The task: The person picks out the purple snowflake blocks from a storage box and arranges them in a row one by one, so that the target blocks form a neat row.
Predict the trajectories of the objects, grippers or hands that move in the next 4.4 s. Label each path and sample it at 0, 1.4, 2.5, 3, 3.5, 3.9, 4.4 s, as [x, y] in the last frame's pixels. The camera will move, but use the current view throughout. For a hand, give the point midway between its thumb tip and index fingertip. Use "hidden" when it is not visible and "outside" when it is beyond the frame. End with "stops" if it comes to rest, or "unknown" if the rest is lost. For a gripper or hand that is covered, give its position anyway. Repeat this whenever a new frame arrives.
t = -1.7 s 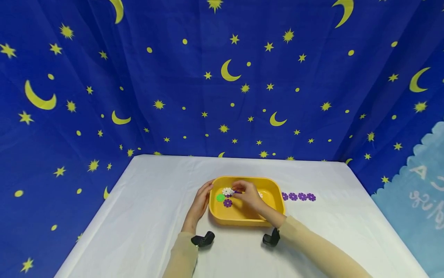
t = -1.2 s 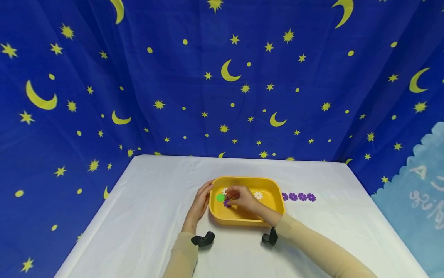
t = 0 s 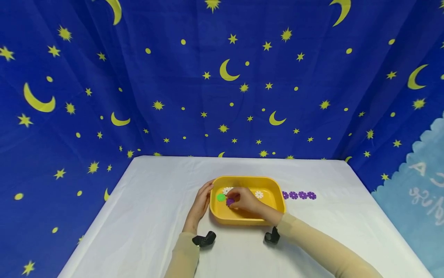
purple snowflake block: [230, 202] [274, 182] [311, 188] [319, 192] [320, 195] stops
right hand: [225, 202] [272, 181] [309, 187] [318, 191] [319, 195] [315, 186] [298, 178]

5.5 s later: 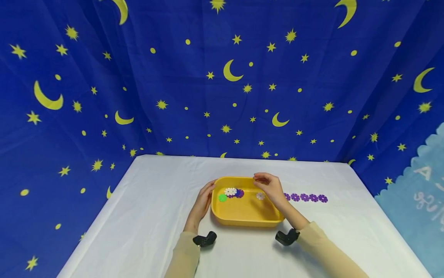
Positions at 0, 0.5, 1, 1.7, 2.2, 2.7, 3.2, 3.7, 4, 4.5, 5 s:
purple snowflake block: [239, 193] [239, 193] [239, 193] [238, 194] [237, 194] [242, 197] [249, 196] [254, 194] [262, 191] [283, 186] [309, 189]
right hand: [252, 179] [238, 183] [237, 190] [235, 195] [235, 195] [239, 196] [247, 195] [252, 193] [259, 190] [281, 186] [307, 189]

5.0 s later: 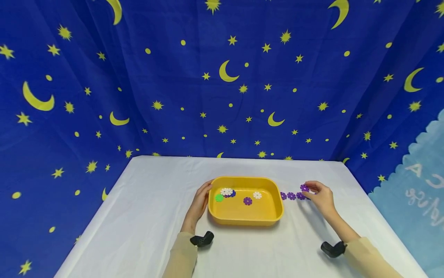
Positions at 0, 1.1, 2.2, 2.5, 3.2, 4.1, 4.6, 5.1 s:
purple snowflake block: [305, 188] [327, 193] hidden hidden [327, 197] stops
right hand: [303, 188] [326, 192] [322, 188] [312, 184] [279, 179] [249, 185] [244, 195] [244, 199]

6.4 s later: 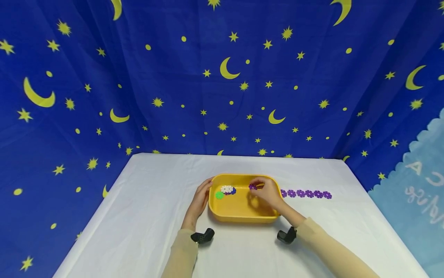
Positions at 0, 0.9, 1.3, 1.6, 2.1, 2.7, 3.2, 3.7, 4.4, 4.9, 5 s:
purple snowflake block: [253, 187] [284, 179] [303, 181] [315, 183] [327, 186] [333, 190] [336, 193] stops
right hand: [249, 188] [281, 179] [300, 181] [312, 182] [324, 184] [331, 189] [334, 193] [336, 192] [304, 176] [281, 175] [275, 175]

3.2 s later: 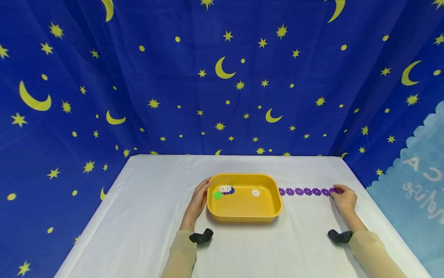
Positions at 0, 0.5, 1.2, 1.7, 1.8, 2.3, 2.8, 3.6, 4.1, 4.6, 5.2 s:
white snowflake block: [227, 188] [227, 188] [227, 188] [227, 188] [227, 188] [227, 188] [227, 188] [216, 198] [216, 203] stops
blue snowflake block: [231, 191] [231, 191] [231, 191] [231, 191] [231, 191] [231, 191] [229, 188] [226, 184] [225, 183] [226, 187] [227, 192]
right hand: [332, 190] [334, 189] [302, 174] [278, 174] [273, 174] [246, 181] [227, 191] [224, 191] [220, 192] [220, 194] [231, 187]

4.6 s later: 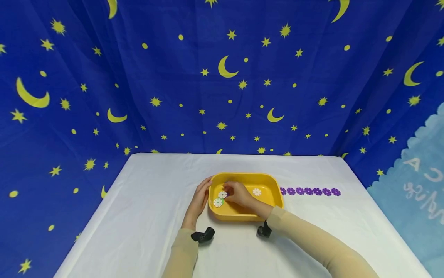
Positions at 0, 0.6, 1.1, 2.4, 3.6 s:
purple snowflake block: [228, 189] [234, 187] [249, 181] [307, 177] [343, 188]
right hand: [221, 193] [232, 186] [247, 179] [307, 175] [344, 188]

